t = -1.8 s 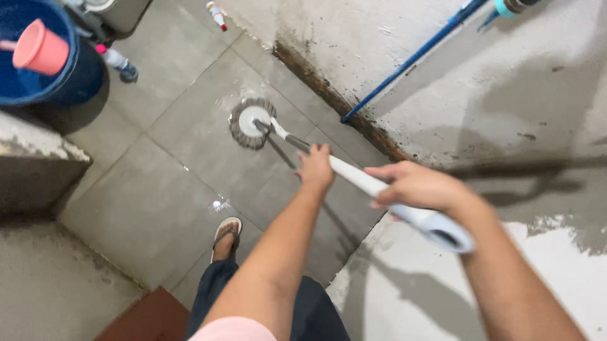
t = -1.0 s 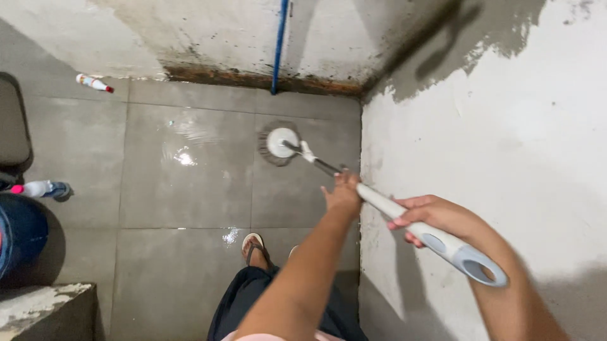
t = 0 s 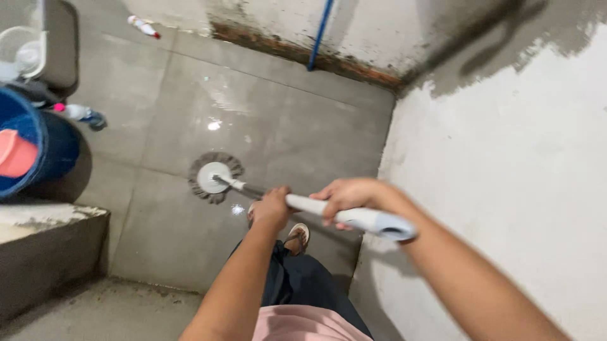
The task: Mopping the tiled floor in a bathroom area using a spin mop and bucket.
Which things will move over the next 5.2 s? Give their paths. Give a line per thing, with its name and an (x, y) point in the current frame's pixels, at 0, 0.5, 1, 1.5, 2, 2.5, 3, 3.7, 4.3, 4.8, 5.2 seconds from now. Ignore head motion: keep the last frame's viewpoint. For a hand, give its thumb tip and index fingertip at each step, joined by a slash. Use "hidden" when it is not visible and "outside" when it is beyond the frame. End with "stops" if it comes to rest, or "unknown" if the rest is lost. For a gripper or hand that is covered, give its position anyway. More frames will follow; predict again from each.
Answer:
spin mop with white and steel handle: (283, 199) (167, 177) outside outside outside outside outside outside outside outside outside
gray spin mop bucket with hinged cover: (33, 49) (33, 49) (33, 49) (33, 49) (33, 49) (33, 49) (33, 49) outside outside outside outside
left hand: (296, 211)/(288, 195) (188, 182)/(176, 169) outside outside outside/(1, 42) outside outside outside outside outside outside
right hand: (326, 222)/(307, 205) (178, 180)/(175, 168) (38, 69)/(44, 67) (98, 113)/(97, 99) outside (6, 54)/outside (19, 62)/(8, 63) (35, 75)/(46, 76) (45, 47)/(47, 45) (57, 21)/(59, 22) (37, 48)/(27, 42)

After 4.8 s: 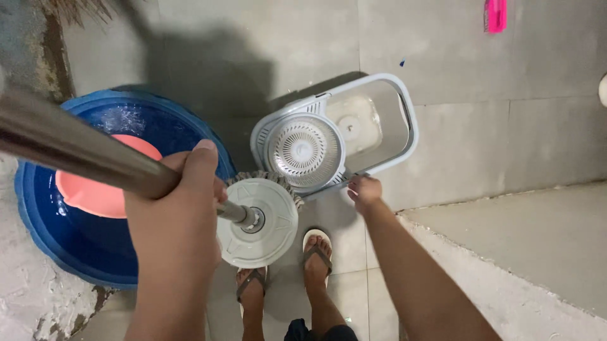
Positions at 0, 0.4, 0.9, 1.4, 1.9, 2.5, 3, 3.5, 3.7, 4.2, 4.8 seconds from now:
spin mop with white and steel handle: (161, 180) (169, 161) (177, 170) (224, 160) (252, 146) (265, 156) (242, 142) outside hidden hidden outside
gray spin mop bucket with hinged cover: (334, 138) (323, 144) (329, 152) (356, 189) stops
left hand: (205, 148)/(217, 172) (219, 131)/(224, 164) (216, 129)/(227, 162) (278, 140)/(281, 169) (289, 128)/(285, 165) (314, 146)/(301, 180) (283, 170)/(279, 172) outside/(293, 271) outside unknown
right hand: (352, 177)/(350, 176) (315, 182)/(316, 163) (326, 173)/(318, 152) (321, 177)/(338, 150) (327, 199)/(339, 161) (346, 248)/(351, 226) (338, 253)/(351, 221) unknown

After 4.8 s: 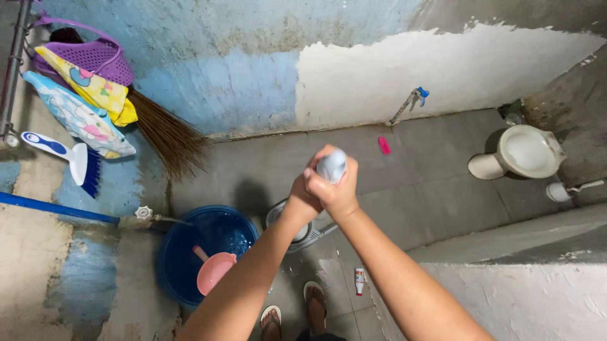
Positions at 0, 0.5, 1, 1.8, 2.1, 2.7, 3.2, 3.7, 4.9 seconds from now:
spin mop with white and steel handle: (318, 189) (295, 230) (298, 127) (293, 219) (310, 165) (302, 192) (309, 160) (315, 180) (284, 186)
left hand: (334, 187)/(330, 175) (305, 224)/(301, 215) (320, 123)/(312, 100) (304, 214)/(298, 206) (329, 162)/(322, 150) (314, 190)/(314, 187) (326, 159)/(320, 151) (335, 178)/(330, 169) (296, 178)/(279, 167)
right hand: (308, 173)/(315, 169) (285, 228)/(288, 222) (279, 89)/(295, 90) (281, 216)/(286, 212) (289, 140)/(301, 140) (293, 180)/(299, 179) (298, 138)/(306, 135) (308, 160)/(316, 160) (296, 217)/(293, 190)

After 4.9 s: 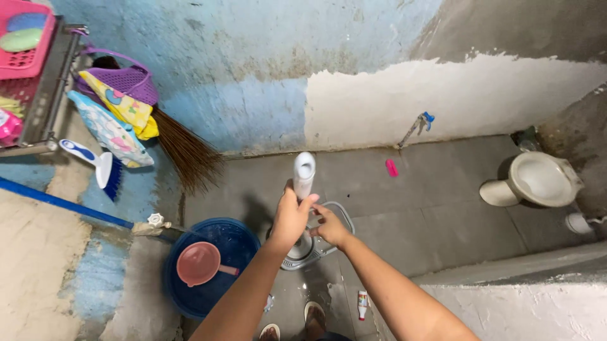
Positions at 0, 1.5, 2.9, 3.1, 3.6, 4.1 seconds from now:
spin mop with white and steel handle: (303, 201) (416, 210) outside outside outside outside
left hand: (316, 196)/(301, 183) (373, 234)/(371, 220) outside outside outside outside
right hand: (309, 232)/(309, 205) (434, 178)/(421, 202) outside outside outside outside

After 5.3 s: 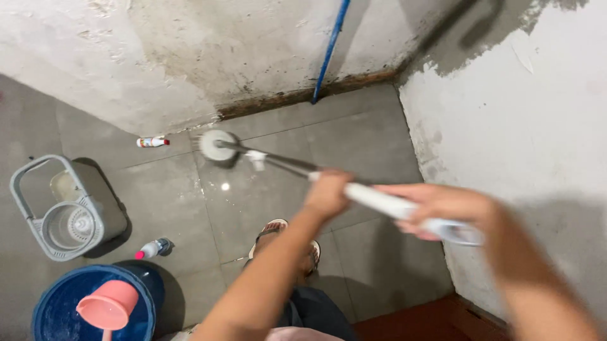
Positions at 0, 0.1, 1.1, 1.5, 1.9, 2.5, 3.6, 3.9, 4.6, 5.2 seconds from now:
spin mop with white and steel handle: (327, 180) (359, 183) (206, 186) (336, 181) (439, 204) (433, 214) (288, 194) (408, 206) (535, 241) (346, 222)
left hand: (348, 198)/(353, 183) (388, 204)/(388, 193) (232, 197)/(235, 185) (356, 198)/(364, 183) (445, 226)/(456, 217) (439, 230)/(444, 216) (314, 206)/(310, 195) (416, 216)/(414, 204) (524, 252)/(526, 242) (351, 230)/(349, 219)
right hand: (403, 228)/(372, 192) (445, 231)/(412, 197) (253, 214)/(238, 187) (401, 223)/(383, 195) (476, 267)/(478, 240) (494, 268)/(468, 229) (370, 225)/(358, 208) (495, 227)/(504, 225) (596, 295)/outside (407, 251)/(412, 235)

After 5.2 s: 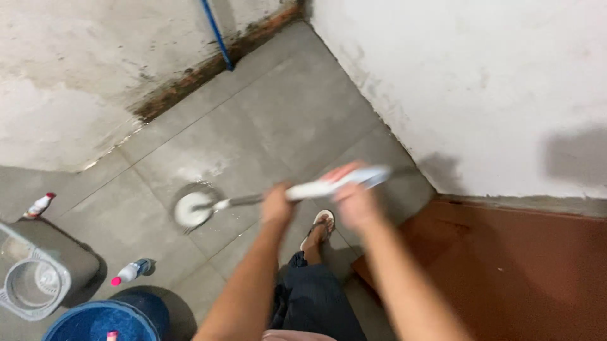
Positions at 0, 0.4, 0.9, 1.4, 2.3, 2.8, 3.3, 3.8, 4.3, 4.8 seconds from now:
spin mop with white and steel handle: (280, 195) (223, 218) (416, 163) (467, 180) outside outside outside outside outside outside
left hand: (298, 200)/(292, 190) (254, 218)/(247, 207) (424, 177)/(419, 162) (446, 201)/(452, 184) outside outside outside outside outside outside
right hand: (342, 200)/(341, 182) (282, 222)/(286, 204) (489, 194)/(516, 173) (529, 207)/(547, 211) outside outside outside outside outside outside

